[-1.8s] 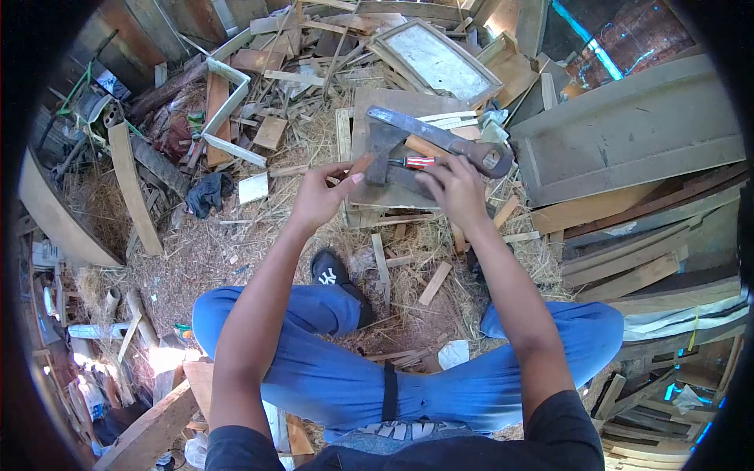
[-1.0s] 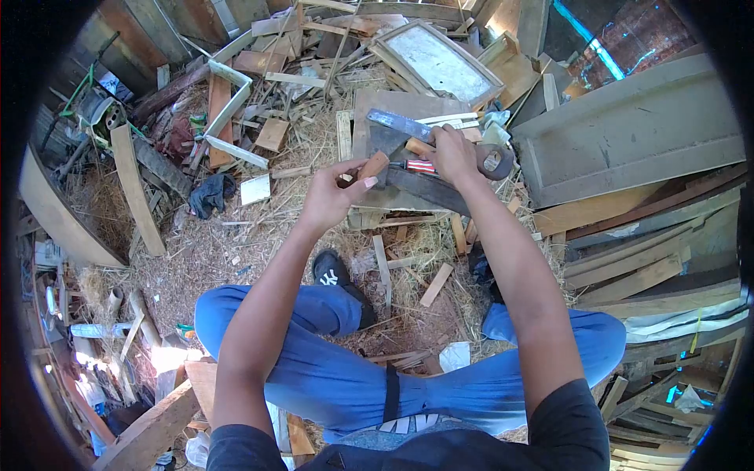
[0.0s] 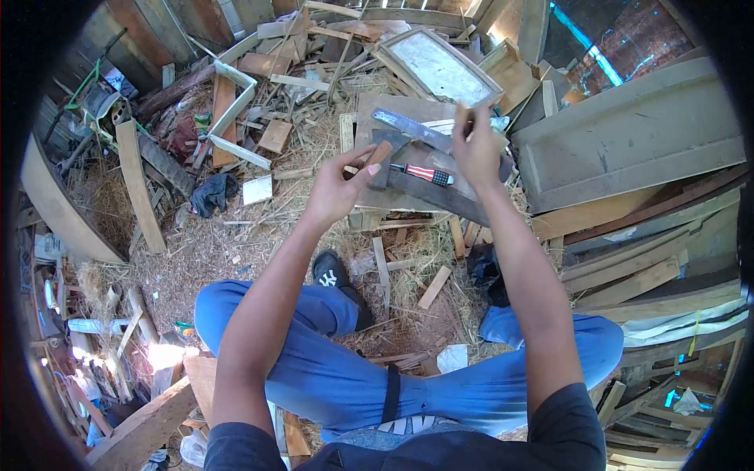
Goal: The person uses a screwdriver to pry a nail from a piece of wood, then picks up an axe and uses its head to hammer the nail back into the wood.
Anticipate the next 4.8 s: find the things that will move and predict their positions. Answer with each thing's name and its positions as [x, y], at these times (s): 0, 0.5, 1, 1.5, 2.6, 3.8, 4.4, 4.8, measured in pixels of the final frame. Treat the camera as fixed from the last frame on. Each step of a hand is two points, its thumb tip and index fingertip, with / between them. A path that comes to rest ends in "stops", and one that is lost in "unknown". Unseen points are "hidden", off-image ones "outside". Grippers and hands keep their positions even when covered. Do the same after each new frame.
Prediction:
short brown wooden slat: [373, 161] [413, 182] [452, 210] [464, 196] [460, 196] stops
short brown wooden slat: [467, 125] [476, 192] [503, 220] [498, 201] [499, 207] stops
left hand: [376, 165]/[373, 144] [417, 165]/[422, 146] [469, 190]/[468, 164] [468, 210]/[476, 172] [467, 208]/[465, 175] [466, 207]/[464, 178] [462, 207]/[461, 177] [459, 207]/[460, 175]
right hand: [458, 115]/[463, 115] [485, 175]/[467, 157] [511, 203]/[490, 186] [489, 206]/[490, 180] [490, 212]/[491, 183] stops

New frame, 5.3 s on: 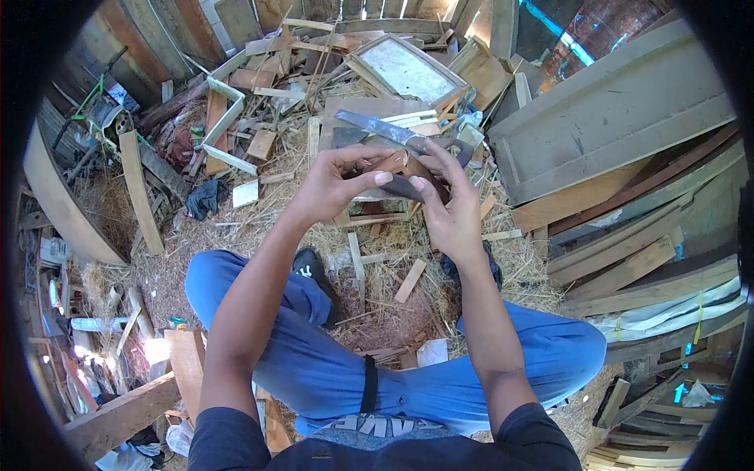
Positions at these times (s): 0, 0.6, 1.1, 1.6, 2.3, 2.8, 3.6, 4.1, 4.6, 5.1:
short brown wooden slat: [383, 166] [350, 171] [327, 163] [324, 157] [324, 158] [324, 159] [322, 157] [330, 156] stops
short brown wooden slat: [424, 174] [379, 185] [348, 183] [346, 174] [346, 173] [347, 174] [344, 172] [355, 175] stops
black plastic bag: [469, 265] [469, 265] [469, 265] [469, 265] [469, 265] [469, 265] [469, 265] [469, 265] [454, 263] [451, 246]
left hand: [384, 177]/[388, 151] [354, 179]/[356, 156] [335, 173]/[337, 150] [325, 167]/[329, 143] [326, 167]/[330, 146] [325, 167]/[331, 145] [323, 168]/[325, 146] [334, 166]/[337, 145] stops
right hand: [417, 177]/[425, 142] [375, 183]/[376, 155] [356, 178]/[353, 151] [346, 173]/[348, 150] [348, 176]/[349, 151] [348, 175]/[349, 150] [347, 176]/[350, 147] [455, 170]/[451, 171] [455, 248]/[459, 242] [458, 221]/[456, 229]

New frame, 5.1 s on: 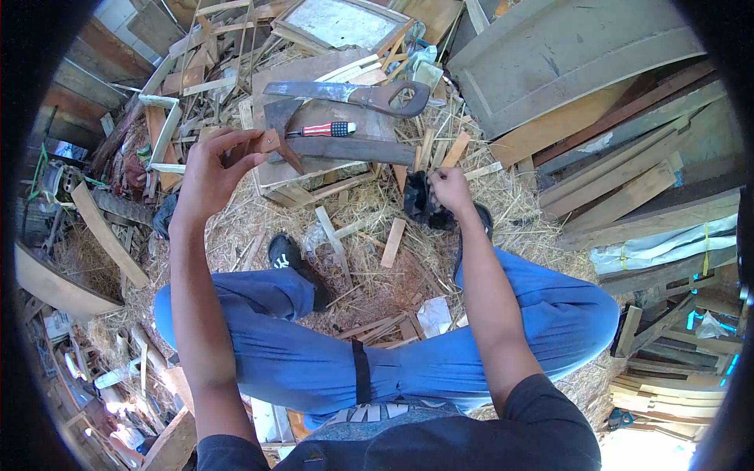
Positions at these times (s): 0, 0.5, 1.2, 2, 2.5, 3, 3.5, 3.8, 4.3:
small metal nail: hidden hidden hidden hidden hidden hidden [276, 112] [265, 134] [265, 136]
right hand: [429, 171]/[429, 180] [424, 204]/[416, 179] [433, 192]/[431, 186] [431, 196]/[430, 193] [438, 187]/[438, 188] [390, 72]/[393, 67] [283, 111]/[281, 103] [275, 129]/[269, 121] [276, 132]/[269, 124]

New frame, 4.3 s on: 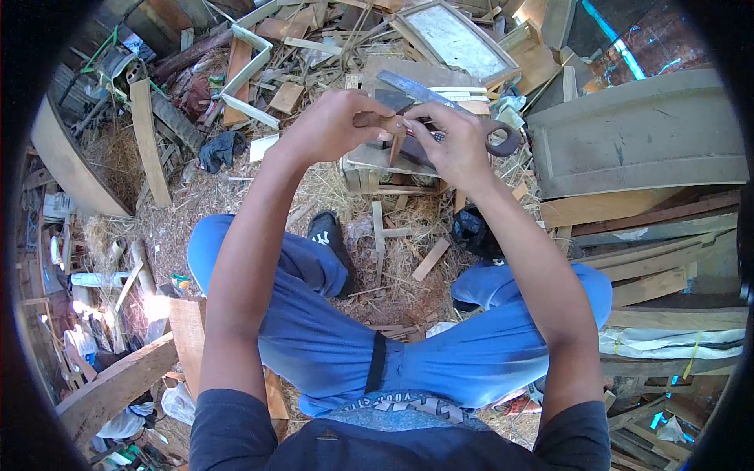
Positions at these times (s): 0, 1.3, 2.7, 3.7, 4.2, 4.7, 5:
right hand: [411, 122]/[409, 111] [410, 122]/[411, 114] [405, 122]/[406, 114] [405, 124]/[407, 119] [409, 123]/[407, 113] [405, 128]/[405, 103] [398, 142]/[399, 107]

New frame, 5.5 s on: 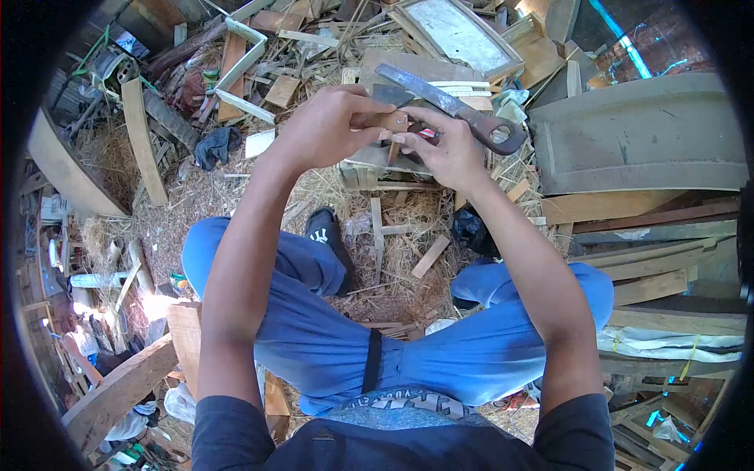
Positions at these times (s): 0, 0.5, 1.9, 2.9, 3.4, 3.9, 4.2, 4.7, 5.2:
short brown wooden slat: [376, 120] [371, 119] [377, 122] [359, 119] stops
axe with dark handle: [412, 149] [412, 149] [412, 149] [419, 152] [436, 86] [485, 93] [477, 116] [465, 119] [462, 122]
left hand: [379, 134]/[385, 108] [400, 123]/[399, 108] [403, 124]/[404, 113] [399, 123]/[401, 112] [398, 125]/[398, 115] [395, 124]/[398, 115] [402, 124]/[403, 115] stops
right hand: [396, 136]/[400, 112] [404, 135]/[403, 108] [403, 135]/[405, 106] [416, 165]/[429, 145] [432, 121]/[453, 107] [493, 143]/[504, 84] [502, 162]/[495, 100] [494, 162]/[483, 104] [494, 166]/[481, 110]

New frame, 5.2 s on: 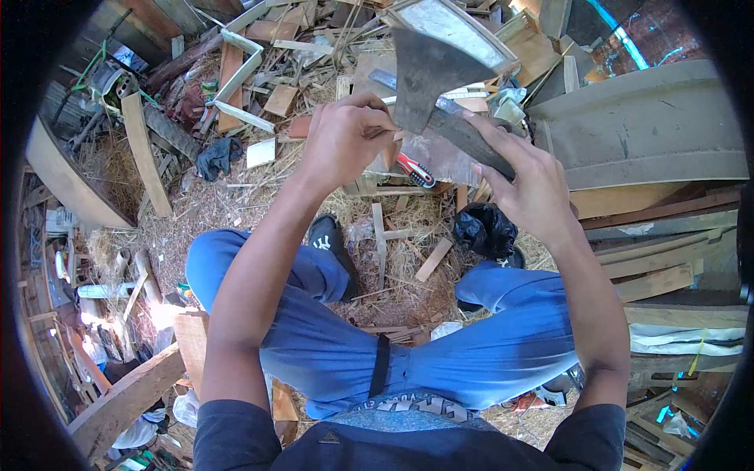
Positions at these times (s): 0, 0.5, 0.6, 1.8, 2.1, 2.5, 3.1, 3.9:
short brown wooden slat: [349, 128] [350, 129] [350, 129] [364, 130] stops
axe with dark handle: [451, 126] [455, 123] [453, 125] [460, 123] [463, 122] [471, 118] [454, 126] [413, 124]
left hand: [394, 132]/[390, 122] [394, 132]/[391, 124] [393, 132]/[390, 123] [394, 141]/[395, 121] [391, 139]/[397, 112] [387, 137]/[399, 108] [387, 140]/[392, 115] [384, 139]/[391, 112]
right hand: [488, 169]/[470, 113] [486, 166]/[471, 110] [486, 166]/[472, 110] [486, 166]/[479, 111] [490, 165]/[481, 110] [492, 162]/[488, 107] [426, 148]/[435, 124] [381, 145]/[391, 126]

